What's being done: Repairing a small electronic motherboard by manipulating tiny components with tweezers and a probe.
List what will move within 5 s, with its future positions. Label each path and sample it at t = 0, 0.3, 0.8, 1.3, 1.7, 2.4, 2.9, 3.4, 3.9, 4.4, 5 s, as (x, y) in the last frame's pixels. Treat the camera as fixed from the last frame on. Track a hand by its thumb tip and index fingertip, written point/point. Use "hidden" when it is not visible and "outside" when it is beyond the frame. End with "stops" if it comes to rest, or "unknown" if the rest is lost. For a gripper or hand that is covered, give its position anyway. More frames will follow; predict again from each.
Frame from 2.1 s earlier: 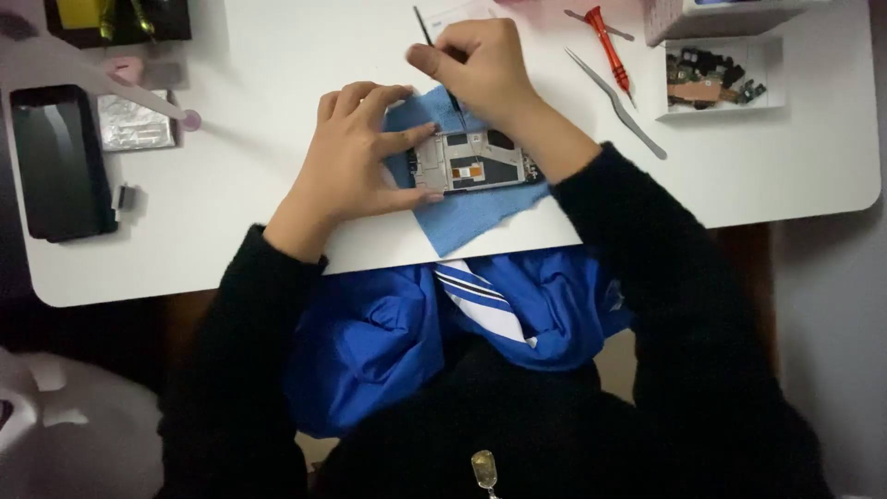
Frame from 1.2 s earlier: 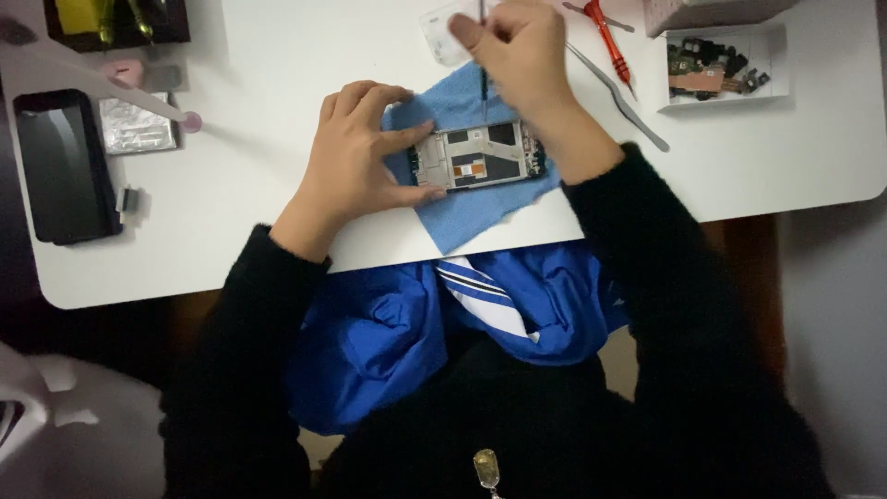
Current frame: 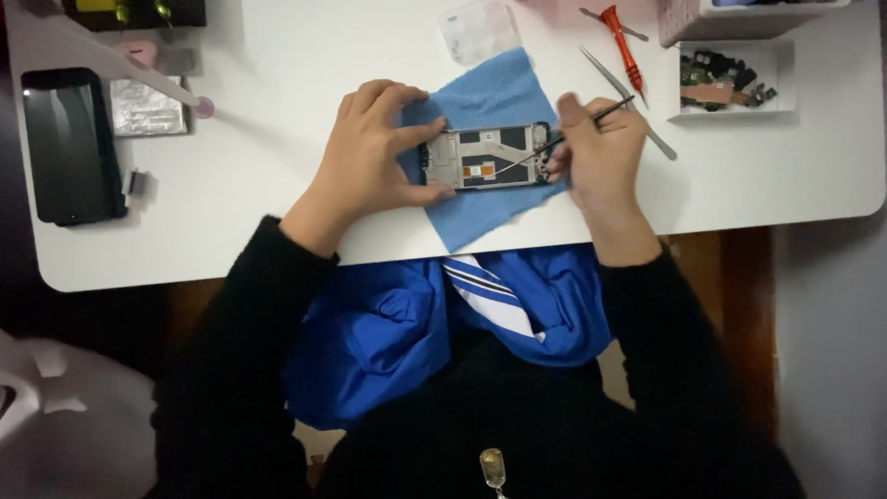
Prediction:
thin black-handled probe: (565, 136) (569, 140) (595, 136) (534, 92) (534, 100) (521, 109) (527, 106) stops
left hand: (451, 195)/(441, 123) (453, 190)/(437, 123) (451, 216)/(436, 107) (433, 199)/(426, 131) stops
right hand: (561, 94)/(568, 128) (582, 95)/(566, 132) (627, 108)/(593, 133) (534, 74)/(521, 91) (522, 94)/(509, 106) (506, 106)/(499, 116) (510, 97)/(502, 111) (519, 92)/(509, 103) stops

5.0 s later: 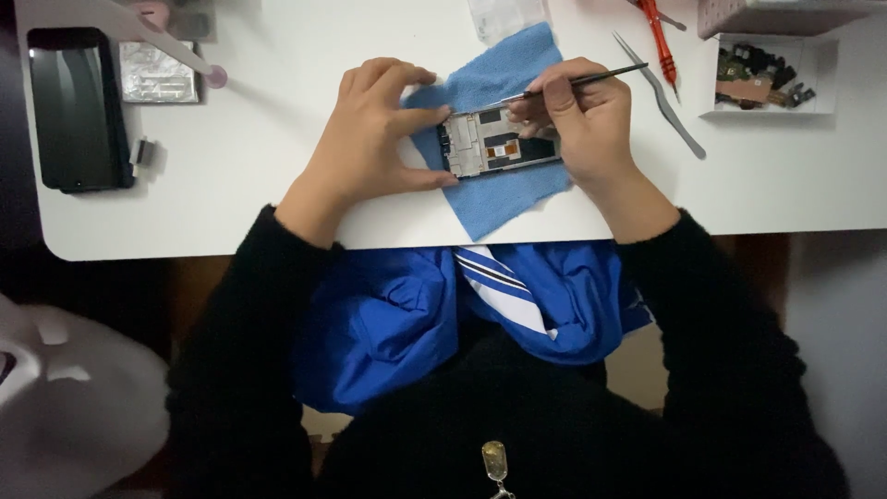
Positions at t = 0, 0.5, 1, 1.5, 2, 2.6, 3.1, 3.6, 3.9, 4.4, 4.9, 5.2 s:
thin black-handled probe: (561, 87) (563, 86) (566, 85) (572, 82) (579, 88) (591, 88) (587, 89) (569, 100) (568, 100) (570, 99) stops
left hand: (455, 182)/(449, 112) (468, 173)/(447, 109) (468, 173)/(447, 110) (467, 177)/(448, 109) (466, 176)/(449, 110) (466, 175)/(452, 109) (468, 175)/(451, 108) (467, 180)/(453, 108) (473, 195)/(450, 108) stops
right hand: (546, 80)/(532, 87) (546, 80)/(533, 85) (551, 78)/(535, 87) (557, 73)/(540, 84) (563, 84)/(543, 87) (574, 86)/(557, 89) (567, 86)/(551, 88) (543, 107)/(529, 118) (540, 101)/(529, 118) stops

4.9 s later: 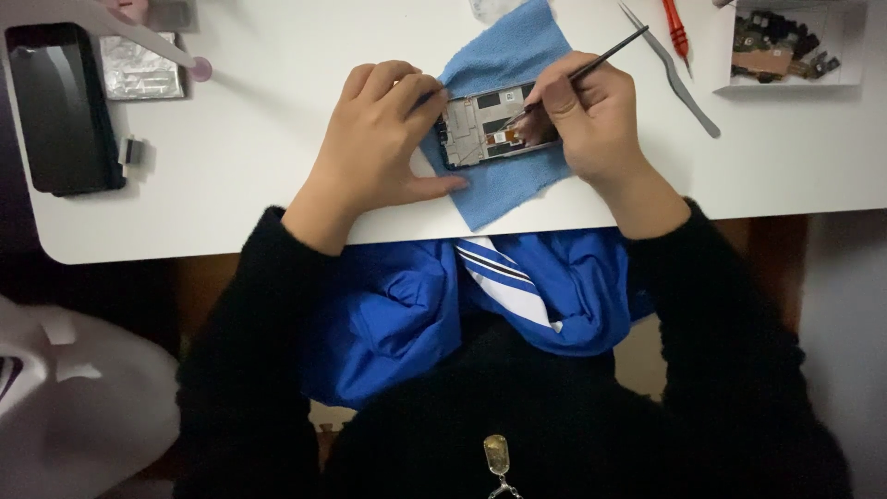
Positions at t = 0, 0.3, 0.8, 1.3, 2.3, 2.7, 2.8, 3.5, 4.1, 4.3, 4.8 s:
thin black-handled probe: (577, 76) (576, 77) (605, 60) (610, 54) (672, 44) (672, 45) (672, 45) (668, 43) (669, 42) (670, 42) (713, 12)
right hand: (545, 84)/(534, 99) (545, 83)/(532, 97) (580, 60)/(564, 80) (598, 49)/(578, 71) outside/(670, 32) outside/(666, 35) (693, 1)/(665, 37) outside/(666, 34) outside/(670, 28) outside/(672, 27) outside/(680, 29)

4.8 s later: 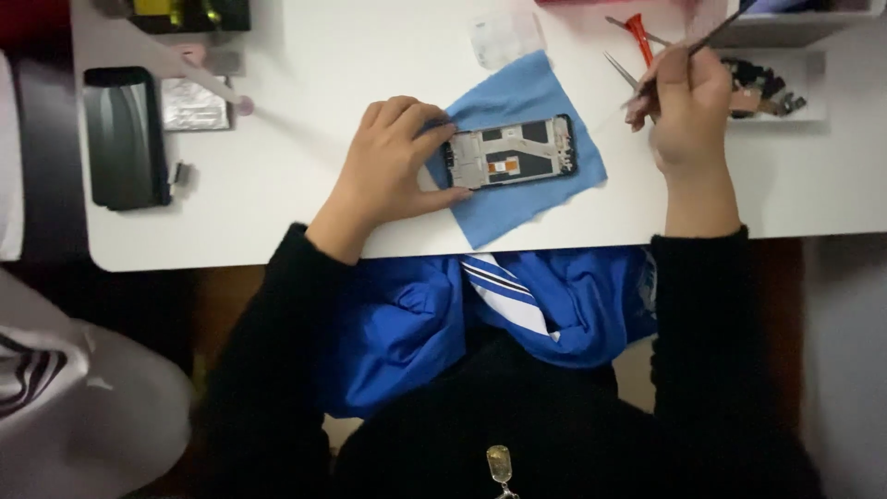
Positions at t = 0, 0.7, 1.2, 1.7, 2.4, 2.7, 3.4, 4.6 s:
thin black-handled probe: (679, 62) (441, 145) (278, 202) (195, 245) (210, 226) (211, 228) (210, 236) (237, 215)
left hand: (470, 194)/(455, 126) (447, 151)/(411, 83) (282, 203)/(281, 188) (199, 253)/(192, 237) (216, 242)/(208, 215) (213, 245)/(205, 215) (208, 228)/(190, 209) (211, 202)/(189, 197)
right hand: (674, 45)/(654, 76) (511, 142)/(488, 128) (616, 4)/(559, 27) outside/(563, 18) (612, 2)/(555, 29) outside/(560, 30) outside/(565, 29) (606, 10)/(579, 30)

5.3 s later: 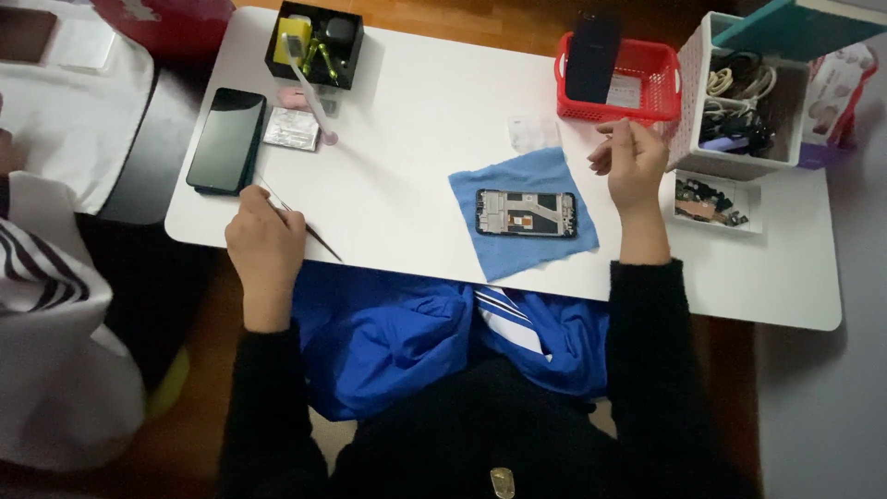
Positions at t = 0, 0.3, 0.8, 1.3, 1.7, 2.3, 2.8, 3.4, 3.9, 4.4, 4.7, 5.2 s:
left hand: (276, 213)/(265, 198) (281, 210)/(272, 203) (363, 172)/(346, 158) (498, 197)/(510, 195) (491, 200)/(499, 197) (497, 205)/(512, 201) (505, 225)/(516, 218) (516, 200)/(526, 193) (520, 211)/(513, 218) (537, 223)/(534, 230) (567, 224)/(563, 228) (465, 224)/(478, 215)
right hand: (623, 119)/(598, 130) (610, 124)/(587, 138) (601, 125)/(579, 144) (597, 132)/(579, 153) (593, 134)/(576, 150) (549, 177)/(551, 173) (534, 197)/(545, 178) (536, 198)/(546, 178) (544, 173)/(545, 175) (592, 131)/(573, 160) (602, 126)/(578, 157) (594, 130)/(576, 159)

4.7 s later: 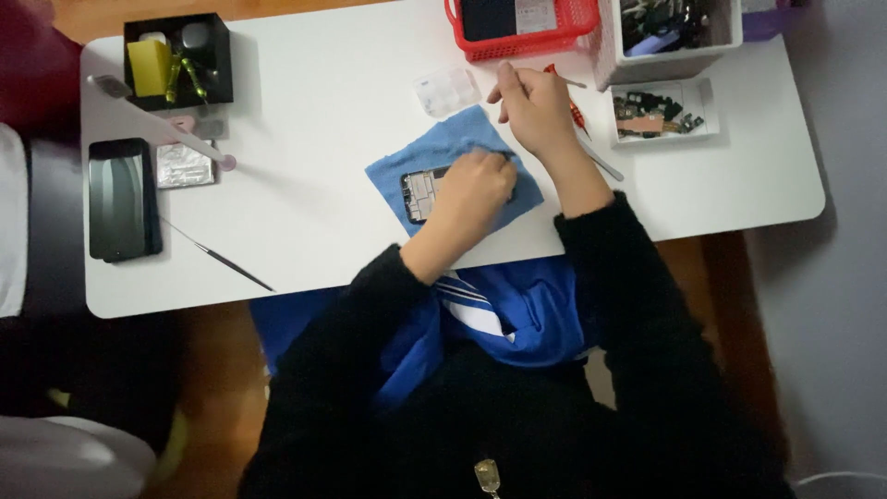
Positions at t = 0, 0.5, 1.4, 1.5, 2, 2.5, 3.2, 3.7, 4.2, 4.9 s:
thin black-handled probe: (216, 255) (216, 255) (216, 255) (217, 269) (188, 257) stops
opened phone chassis: (452, 189) (452, 189) (452, 189) (452, 189) (452, 189) (459, 189) (461, 189) (459, 158) (454, 190) (445, 187)
blue cleaning cloth: (443, 155) (443, 155) (443, 155) (443, 155) (443, 155) (443, 155) (443, 155) (456, 200) (450, 214) (450, 214)
left hand: (502, 181)/(499, 187) (384, 218)/(395, 204) (192, 210)/(172, 192) (189, 212)/(177, 194) (174, 213)/(165, 217) (250, 256)/(244, 258) (425, 236)/(393, 168) (410, 242)/(385, 150) (423, 248)/(399, 154) (416, 261)/(389, 154)
right hand: (503, 64)/(491, 105) (498, 70)/(491, 107) (481, 92)/(487, 122) (479, 94)/(487, 123) (463, 179)/(449, 136) (459, 222)/(441, 164) (463, 221)/(441, 162) (469, 158)/(459, 132) (445, 187)/(429, 161) (435, 170)/(425, 158)

